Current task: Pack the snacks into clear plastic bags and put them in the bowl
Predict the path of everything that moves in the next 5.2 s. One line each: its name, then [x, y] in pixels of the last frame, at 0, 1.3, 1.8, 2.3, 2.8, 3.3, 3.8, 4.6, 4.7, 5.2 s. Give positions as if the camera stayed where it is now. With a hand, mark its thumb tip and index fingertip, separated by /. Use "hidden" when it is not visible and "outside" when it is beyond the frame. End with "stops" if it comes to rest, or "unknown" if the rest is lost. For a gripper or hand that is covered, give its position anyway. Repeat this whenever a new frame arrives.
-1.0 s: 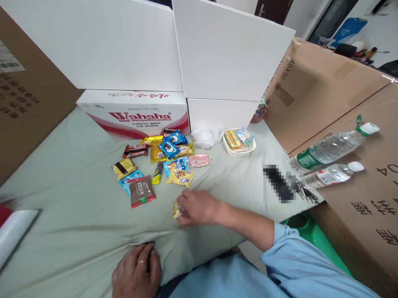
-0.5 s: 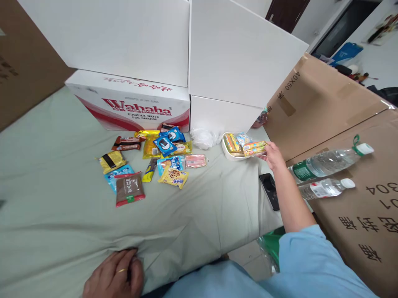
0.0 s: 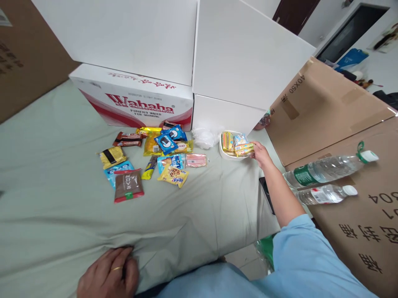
yellow snack packet in clear wrap: [244, 149] [234, 144] [239, 151] stops
clear plastic bag: hidden hidden [205, 142] [214, 143] [171, 229] [165, 238] [149, 235] [154, 232] [152, 232] [172, 233]
left hand: [130, 255]/[132, 248] [129, 255]/[132, 249] [128, 257]/[132, 250] [127, 260]/[133, 252] [160, 241]/[162, 226] [136, 239]/[138, 236] [137, 239]/[141, 232] [123, 240]/[132, 241] [115, 241]/[129, 239] [149, 246]/[150, 240]
right hand: [251, 146]/[248, 143] [224, 147]/[225, 138] [209, 145]/[207, 141] [215, 144]/[221, 146] [171, 226]/[176, 218] [196, 215]/[194, 219] [149, 251]/[153, 247] [176, 214]/[179, 215] [177, 213]/[180, 215] [184, 202]/[190, 202]

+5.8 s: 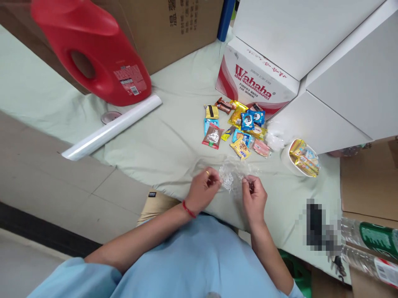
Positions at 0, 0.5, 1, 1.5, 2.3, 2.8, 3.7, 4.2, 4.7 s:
clear plastic bag: [231, 177] [230, 172] [226, 170] [225, 174] [222, 175] [219, 171] [227, 175] [216, 183] [235, 202]
left hand: [223, 180]/[219, 180] [230, 179]/[228, 180] [200, 154]/[196, 158] [199, 149]/[193, 154] [194, 153]/[188, 153] [218, 195]/[233, 184] [199, 172]/[205, 174] [203, 196]/[216, 192] [207, 194]/[211, 186]
right hand: [244, 180]/[243, 180] [235, 184]/[234, 178] [256, 174]/[255, 177] [259, 179]/[257, 183] [252, 179]/[249, 172] [240, 192]/[239, 186] [252, 181]/[253, 178] [235, 190]/[227, 189] [262, 236]/[253, 227]

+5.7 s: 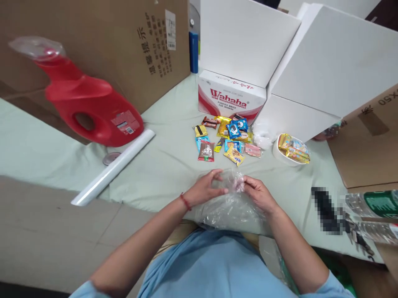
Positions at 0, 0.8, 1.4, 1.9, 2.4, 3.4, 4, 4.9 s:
clear plastic bag: [231, 203] [229, 195] [238, 188] [241, 188] [242, 195] [234, 201] stops
golden yellow snack packet: [243, 137] [243, 137] [243, 137] [243, 137] [243, 137] [243, 137] [243, 137] [258, 169]
left hand: [226, 191]/[222, 177] [203, 164]/[198, 163] [215, 182]/[222, 182] [216, 199]/[221, 179] [218, 185]/[221, 176] [176, 207]/[183, 211] [222, 184]/[227, 172] [224, 185]/[227, 173]
right hand: [241, 184]/[236, 184] [260, 176]/[258, 178] [263, 176]/[261, 177] [271, 180]/[268, 174] [245, 247]/[239, 253] [230, 191]/[226, 179] [236, 185]/[232, 177] [263, 160]/[260, 164]

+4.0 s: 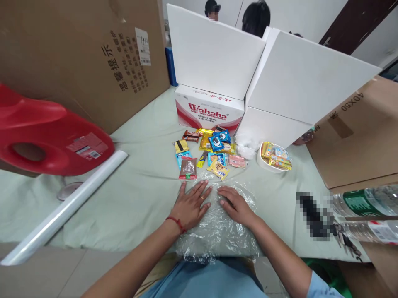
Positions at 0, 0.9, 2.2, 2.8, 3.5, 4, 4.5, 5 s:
clear plastic bag: [218, 219] [219, 219] [221, 221] [225, 201] [218, 194] [221, 193] [206, 195] [214, 202]
golden yellow snack packet: [225, 148] [244, 183] [224, 206] [226, 206] [218, 203] [225, 203] [216, 201] [219, 204]
left hand: [207, 203]/[211, 189] [209, 204]/[212, 189] [192, 211]/[206, 195] [198, 213]/[199, 216] [189, 190]/[190, 178] [217, 209]/[225, 201] [214, 211]/[222, 212] [203, 191]/[196, 192]
right hand: [221, 202]/[216, 195] [246, 173]/[244, 177] [236, 215]/[230, 201] [246, 220]/[240, 220] [221, 206]/[215, 205] [230, 179]/[230, 173] [226, 213]/[213, 203] [224, 213]/[212, 207]

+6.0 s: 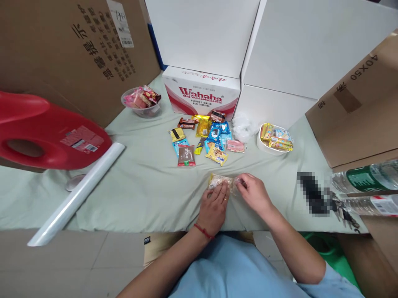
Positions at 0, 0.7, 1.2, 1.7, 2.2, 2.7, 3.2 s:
clear plastic bag: [223, 182] [210, 182] [292, 127] [281, 132] [277, 131] stops
golden yellow snack packet: [221, 181] [210, 182] [292, 127] [281, 132] [277, 131] stops
clear plastic bag: hidden hidden hidden hidden [241, 127] [246, 125] [251, 177]
left hand: [223, 199]/[231, 187] [168, 206]/[172, 200] unknown
right hand: [236, 182]/[235, 185] [206, 189]/[210, 180] [302, 122]/[299, 117] [282, 122]/[280, 120] [242, 128]/[245, 131] [255, 122]/[255, 128] [254, 187]/[251, 185]

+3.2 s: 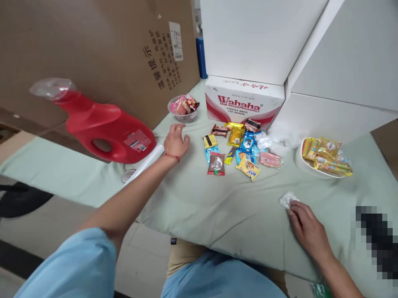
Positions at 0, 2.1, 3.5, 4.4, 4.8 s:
clear plastic bag: [288, 200] [291, 203] [254, 197] [275, 202] [267, 207]
left hand: [187, 137]/[186, 127] [206, 216]/[207, 214] [243, 205]/[237, 204] [261, 223]/[252, 219] [262, 217]/[256, 224]
right hand: [291, 214]/[287, 211] [306, 213]/[305, 213] [275, 202]/[277, 202] [278, 194]/[281, 196] [278, 194]/[278, 196]

